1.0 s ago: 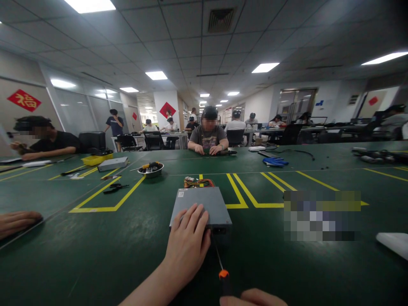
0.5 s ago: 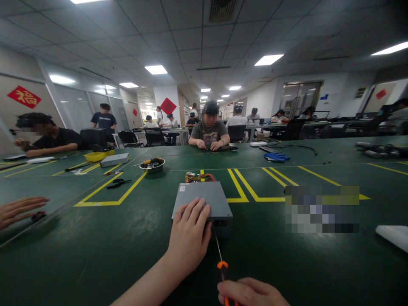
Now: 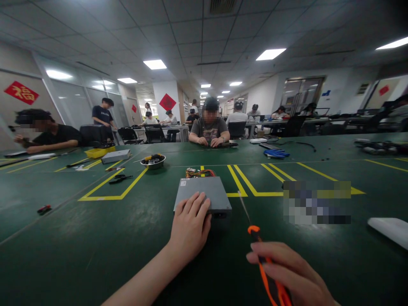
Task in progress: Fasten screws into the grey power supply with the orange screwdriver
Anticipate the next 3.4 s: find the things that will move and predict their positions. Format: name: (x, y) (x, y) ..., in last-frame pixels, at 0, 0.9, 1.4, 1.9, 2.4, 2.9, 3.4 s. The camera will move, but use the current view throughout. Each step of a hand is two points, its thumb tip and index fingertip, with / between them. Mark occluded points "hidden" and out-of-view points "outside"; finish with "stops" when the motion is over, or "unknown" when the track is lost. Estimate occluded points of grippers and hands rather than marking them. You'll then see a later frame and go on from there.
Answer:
orange and black screwdriver: hidden (239, 207) (236, 204) (255, 247) (251, 246) (254, 242) (241, 250)
left hand: (208, 214)/(211, 201) (192, 206)/(178, 191) (191, 207)/(184, 195) (191, 207)/(183, 196) (191, 208)/(183, 195) (192, 208)/(183, 196) (203, 227)/(211, 213)

